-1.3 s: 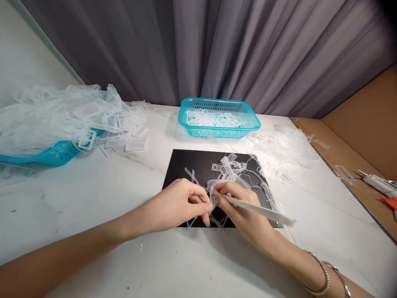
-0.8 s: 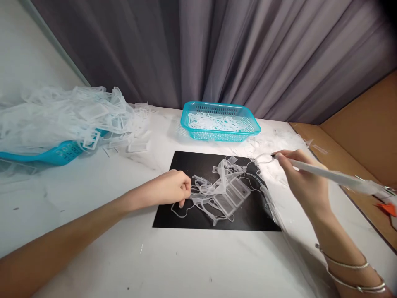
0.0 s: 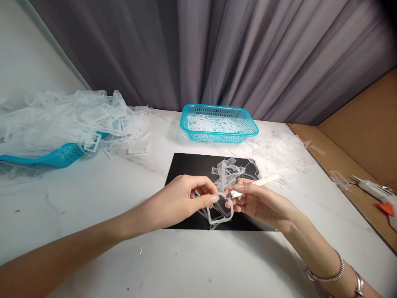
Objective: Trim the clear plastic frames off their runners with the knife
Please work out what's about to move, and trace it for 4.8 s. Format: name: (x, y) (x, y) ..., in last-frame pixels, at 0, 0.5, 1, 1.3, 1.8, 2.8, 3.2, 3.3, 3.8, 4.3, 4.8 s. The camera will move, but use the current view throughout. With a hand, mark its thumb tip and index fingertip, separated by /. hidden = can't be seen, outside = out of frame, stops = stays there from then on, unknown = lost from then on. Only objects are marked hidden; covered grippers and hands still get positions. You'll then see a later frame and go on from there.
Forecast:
white-handled craft knife: (253, 185) (254, 185) (278, 182) (291, 190) (283, 196) (297, 213) (286, 193) (286, 194) (296, 174) (308, 174) (292, 173)
tangled clear plastic runner with frames: (223, 186) (223, 186) (223, 186) (223, 186) (223, 186) (223, 186) (223, 186) (223, 186) (223, 186) (223, 186) (228, 194)
small clear plastic frame: (220, 209) (235, 212) (222, 226) (227, 211) (221, 204) (209, 191) (214, 170) (206, 176) (202, 169) hidden hidden
left hand: (221, 196)/(218, 203) (228, 202)/(225, 222) (235, 216)/(233, 237) (231, 203)/(232, 221) (225, 206)/(223, 220) (213, 191)/(215, 202) (205, 161)/(216, 177) (205, 160)/(203, 178) (204, 157)/(202, 174) (201, 126)/(196, 133) (228, 160)/(221, 161)
right hand: (234, 189)/(244, 193) (234, 184)/(242, 191) (246, 176)/(249, 184) (250, 187)/(258, 203) (240, 190)/(248, 205) (248, 183)/(248, 192) (248, 176)/(252, 188) (247, 177)/(249, 188) (271, 164)/(273, 174) (279, 161)/(278, 167) (259, 173)/(261, 182)

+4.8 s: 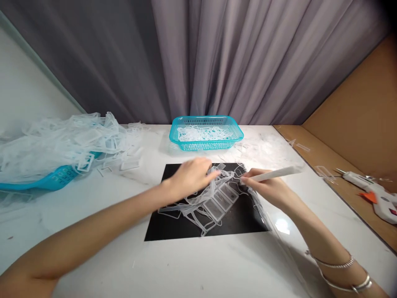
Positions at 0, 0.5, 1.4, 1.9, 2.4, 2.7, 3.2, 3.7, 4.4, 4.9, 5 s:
white-handled craft knife: (272, 175) (256, 177) (253, 182) (255, 189) (257, 188) (257, 187) (256, 187) (255, 192) (258, 195) (253, 197) (253, 192)
left hand: (214, 168)/(209, 170) (218, 189)/(213, 189) (221, 194)/(220, 190) (220, 193)/(213, 193) (221, 194)/(215, 192) (219, 192)/(217, 199) (217, 191)/(217, 202) (216, 192)/(217, 204) (219, 188)/(216, 198) (218, 189)/(215, 199) (216, 188)/(215, 196)
right hand: (243, 178)/(246, 186) (235, 182)/(240, 188) (229, 183)/(236, 190) (225, 187)/(230, 196) (226, 188)/(231, 197) (227, 187)/(233, 197) (226, 187)/(231, 197) (225, 188)/(230, 198) (230, 186)/(233, 195) (226, 192)/(225, 200) (227, 190)/(228, 199)

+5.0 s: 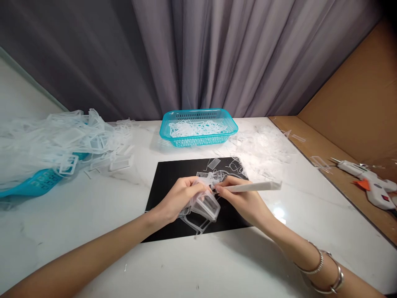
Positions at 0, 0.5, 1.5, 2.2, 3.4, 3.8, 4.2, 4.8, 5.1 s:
white-handled craft knife: (247, 188) (259, 183) (253, 173) (254, 172) (254, 194) (255, 193) (265, 183) (249, 185) (244, 183)
left hand: (208, 186)/(207, 194) (200, 179)/(197, 184) (215, 191)/(207, 187) (218, 208)/(209, 195) (212, 205)/(210, 198) (212, 204)/(208, 199) (210, 208)/(207, 199) (217, 212)/(209, 193) (216, 209)/(211, 189)
right hand: (220, 187)/(221, 196) (224, 179)/(223, 186) (227, 171)/(234, 179) (231, 171)/(238, 175) (221, 200)/(220, 209) (223, 197)/(221, 205) (231, 183)/(236, 191) (219, 190)/(228, 200) (218, 188)/(227, 197)

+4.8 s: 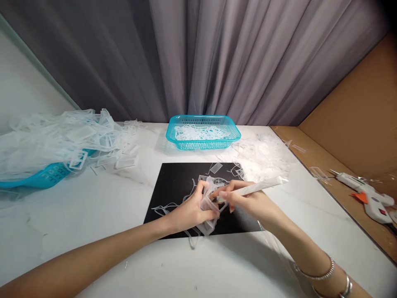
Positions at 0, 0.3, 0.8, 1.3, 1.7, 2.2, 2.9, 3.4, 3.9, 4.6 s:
white-handled craft knife: (251, 189) (247, 187) (250, 186) (246, 184) (248, 184) (249, 184) (248, 190) (273, 168) (280, 166) (267, 170)
tangled clear plastic runner with frames: (207, 211) (207, 211) (205, 206) (207, 205) (206, 205) (204, 205) (204, 206) (199, 201) (196, 203) (197, 205)
small clear plastic frame: hidden hidden hidden hidden hidden hidden hidden hidden (239, 169) (237, 187)
left hand: (219, 214)/(211, 195) (218, 211)/(214, 191) (214, 190)/(211, 178) (214, 191)/(212, 179) (211, 191)/(210, 180) (212, 192)/(210, 181) (215, 193)/(213, 182) (201, 184)/(202, 177) (195, 186)/(198, 179) (194, 188)/(202, 178)
right hand: (222, 191)/(230, 202) (221, 190)/(230, 199) (222, 187)/(230, 197) (225, 184)/(227, 188) (225, 183)/(232, 190) (224, 183)/(232, 191) (219, 187)/(226, 197) (246, 171)/(253, 177) (261, 160)/(265, 163) (248, 180)/(250, 182)

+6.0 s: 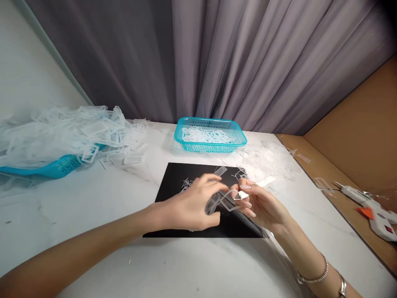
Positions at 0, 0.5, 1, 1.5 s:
left hand: (218, 210)/(231, 196) (220, 205)/(218, 222) (225, 207)/(228, 205) (224, 196)/(223, 204)

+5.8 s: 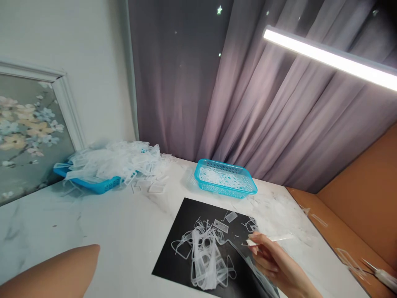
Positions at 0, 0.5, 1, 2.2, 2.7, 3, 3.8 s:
white-handled craft knife: (268, 240) (270, 237) (259, 242) (260, 254) (269, 253) (271, 277) (275, 240)
tangled clear plastic runner with frames: (205, 256) (205, 256) (214, 253) (207, 279) (206, 276) (211, 264) (224, 270)
right hand: (251, 235)/(256, 248) (251, 232)/(259, 246) (238, 243)/(246, 253) (238, 262)/(248, 275) (243, 260)/(252, 276) (236, 271)/(232, 281) (248, 238)/(252, 248)

